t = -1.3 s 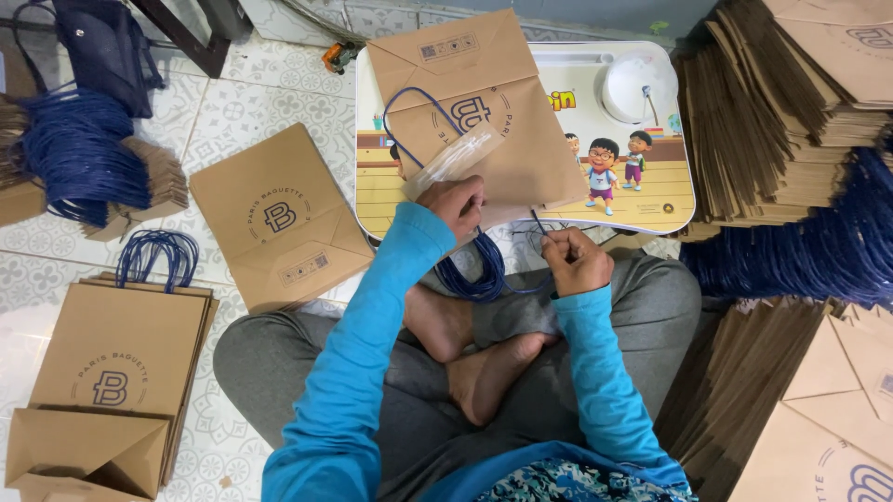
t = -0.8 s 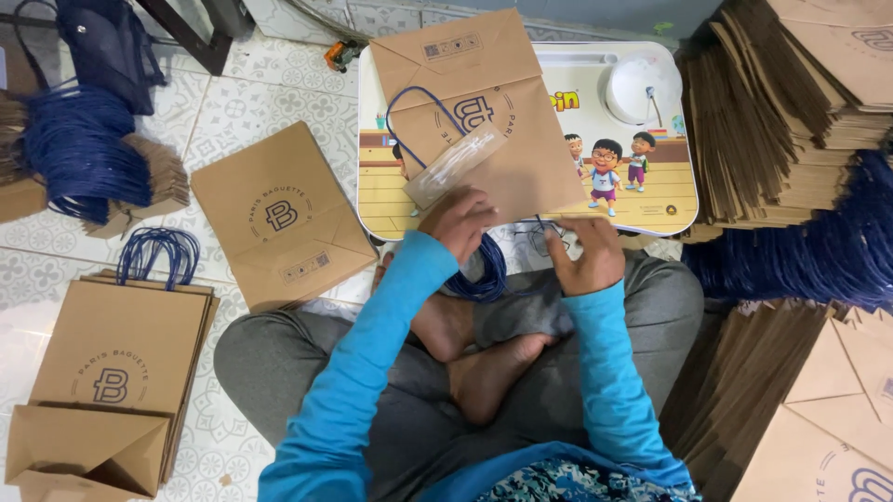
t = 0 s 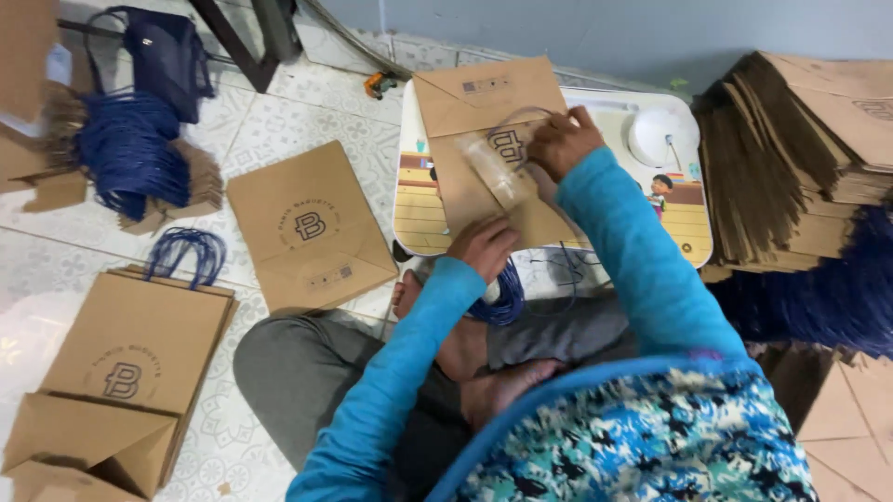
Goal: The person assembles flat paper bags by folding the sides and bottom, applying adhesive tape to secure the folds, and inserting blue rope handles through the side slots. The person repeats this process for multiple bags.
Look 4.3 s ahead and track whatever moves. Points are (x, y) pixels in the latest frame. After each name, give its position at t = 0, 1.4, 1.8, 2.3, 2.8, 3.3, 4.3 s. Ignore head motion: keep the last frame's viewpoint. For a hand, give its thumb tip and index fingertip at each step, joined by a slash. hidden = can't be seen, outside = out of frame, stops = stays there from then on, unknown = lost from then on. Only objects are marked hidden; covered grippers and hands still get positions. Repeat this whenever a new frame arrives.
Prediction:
brown Paris Baguette paper bag: (500, 151) (522, 143) (523, 143) (530, 143) (531, 141) (529, 139) (523, 141)
blue rope handle with paper strip: (512, 155) (556, 262) (557, 260) (563, 273) stops
left hand: (514, 246)/(515, 239) (510, 219)/(510, 221) (507, 221)/(510, 223) (529, 228)/(525, 231) (533, 226)/(528, 230) (531, 228)/(526, 230) (526, 235)/(537, 225)
right hand: (521, 163)/(536, 154) (587, 285)/(590, 288) (594, 284)/(598, 286) (594, 263)/(596, 259) (589, 256)/(589, 253) (590, 257)/(591, 254) (610, 219)/(589, 200)

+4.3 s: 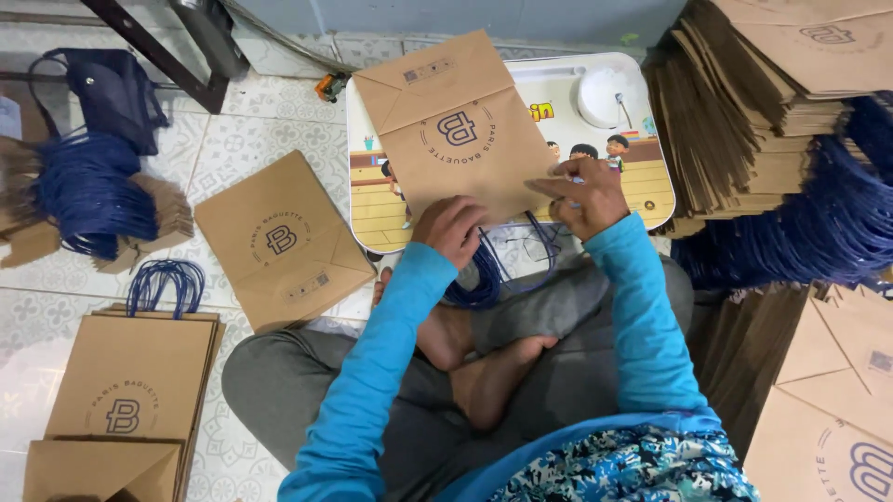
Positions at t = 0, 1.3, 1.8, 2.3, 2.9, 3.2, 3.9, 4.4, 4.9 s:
blue rope handle with paper strip: (518, 252) (480, 155) (484, 161) (486, 167) (488, 169) (489, 175) (499, 256) (491, 258) (492, 261)
left hand: (477, 225)/(488, 214) (453, 199)/(456, 193) (455, 200)/(458, 192) (450, 200)/(456, 193) (449, 199)/(454, 188) (449, 201)/(456, 190) (452, 232)/(468, 208) (464, 235)/(469, 213) (461, 238)/(466, 209)
right hand: (555, 197)/(531, 181) (514, 166)/(525, 160) (513, 175)/(525, 164) (515, 178)/(525, 166) (515, 181)/(528, 167) (515, 182)/(522, 167) (548, 226)/(496, 196) (464, 251)/(471, 240) (483, 243)/(493, 229)

